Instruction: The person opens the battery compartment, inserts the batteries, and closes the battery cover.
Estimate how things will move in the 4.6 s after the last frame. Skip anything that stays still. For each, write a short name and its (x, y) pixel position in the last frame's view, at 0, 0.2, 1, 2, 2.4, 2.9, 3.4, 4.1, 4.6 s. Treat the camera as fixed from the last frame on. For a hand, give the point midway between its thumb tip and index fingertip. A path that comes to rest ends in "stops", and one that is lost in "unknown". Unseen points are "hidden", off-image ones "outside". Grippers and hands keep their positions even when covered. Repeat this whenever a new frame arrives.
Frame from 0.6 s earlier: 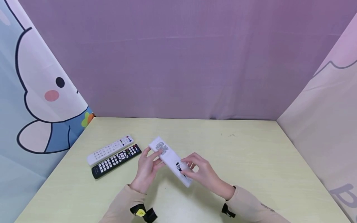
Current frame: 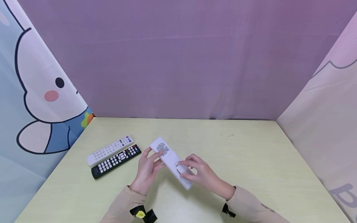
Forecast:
right hand: (179, 171) (179, 171) (178, 171) (177, 178) (179, 177) (180, 178) (181, 176) (180, 175) (184, 179)

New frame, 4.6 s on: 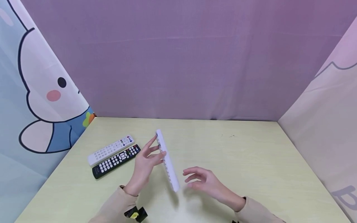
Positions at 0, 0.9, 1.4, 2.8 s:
white remote with QR code on back: (168, 161) (150, 160) (142, 162) (144, 165)
left hand: (159, 145) (156, 149) (152, 154) (154, 161)
right hand: (185, 179) (210, 169) (214, 167) (217, 167)

